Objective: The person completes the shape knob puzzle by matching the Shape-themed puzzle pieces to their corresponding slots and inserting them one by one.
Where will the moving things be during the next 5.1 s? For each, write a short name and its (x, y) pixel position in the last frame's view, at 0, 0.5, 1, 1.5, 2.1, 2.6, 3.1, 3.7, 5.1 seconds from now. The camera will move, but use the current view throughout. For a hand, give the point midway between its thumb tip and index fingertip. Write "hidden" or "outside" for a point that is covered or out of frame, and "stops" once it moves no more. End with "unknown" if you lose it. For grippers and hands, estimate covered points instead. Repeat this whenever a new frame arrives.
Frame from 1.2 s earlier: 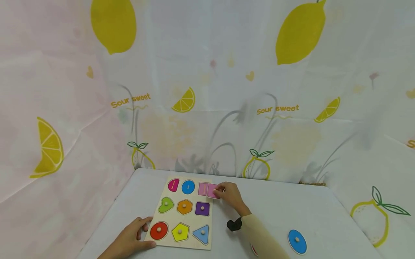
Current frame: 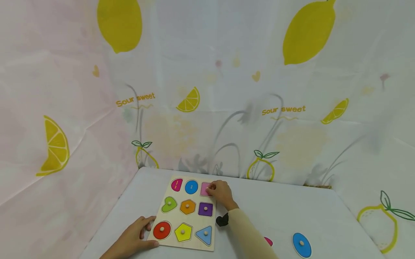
blue oval puzzle piece: (302, 245) (302, 245) (302, 245) (302, 245) (302, 245) (302, 245) (302, 245) (302, 245) (286, 233)
right hand: (204, 190) (205, 189) (209, 189) (229, 195) (256, 213) (282, 233) (294, 243) (297, 245) (282, 231)

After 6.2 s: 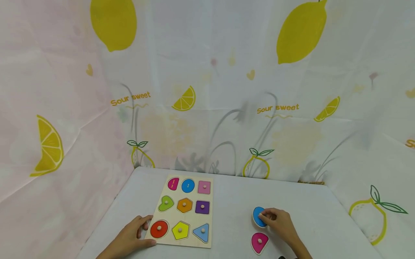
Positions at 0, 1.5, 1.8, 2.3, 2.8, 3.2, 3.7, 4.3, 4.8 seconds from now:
blue oval puzzle piece: (261, 217) (233, 202) (228, 202) (219, 200) (210, 197) (205, 195) (198, 192) (194, 190) (189, 188)
right hand: (258, 216) (229, 202) (224, 202) (216, 200) (206, 197) (201, 196) (194, 193) (190, 191) (186, 190)

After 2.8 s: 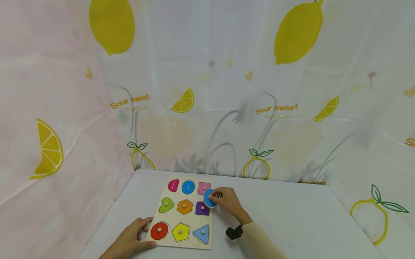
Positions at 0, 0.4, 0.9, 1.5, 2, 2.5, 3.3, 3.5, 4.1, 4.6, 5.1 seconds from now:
blue oval puzzle piece: (210, 198) (205, 196) (198, 193) (194, 192) (189, 189) (188, 188) stops
right hand: (206, 198) (201, 197) (194, 194) (190, 193) (186, 191) (184, 189) (183, 186) (183, 186) (184, 186) (189, 189) (214, 205)

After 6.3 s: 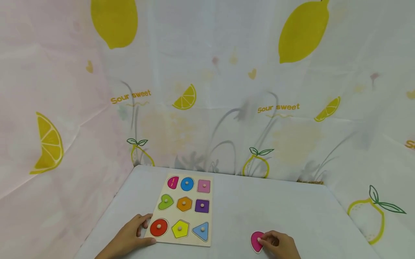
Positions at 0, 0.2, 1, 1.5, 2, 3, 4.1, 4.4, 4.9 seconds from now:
magenta semicircle puzzle piece: (258, 241) (258, 241) (258, 238) (254, 234) (249, 229) (234, 218) (216, 204) (211, 202) (203, 197)
right hand: (258, 242) (257, 243) (256, 238) (251, 236) (246, 230) (231, 219) (212, 205) (208, 203) (199, 197)

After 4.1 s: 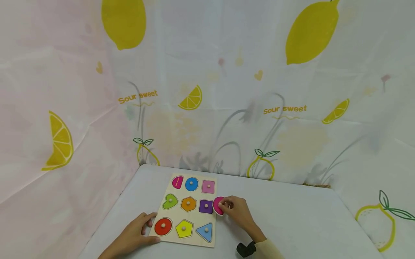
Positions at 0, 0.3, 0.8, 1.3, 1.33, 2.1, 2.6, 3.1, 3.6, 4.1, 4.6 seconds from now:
magenta semicircle puzzle piece: (220, 205) (215, 202) (207, 197) (202, 193) (202, 192) (192, 188) (185, 186) (182, 184) (183, 185) (179, 183) (179, 182)
right hand: (217, 206) (212, 203) (204, 197) (198, 194) (198, 194) (187, 188) (181, 186) (178, 184) (179, 185) (176, 183) (174, 182)

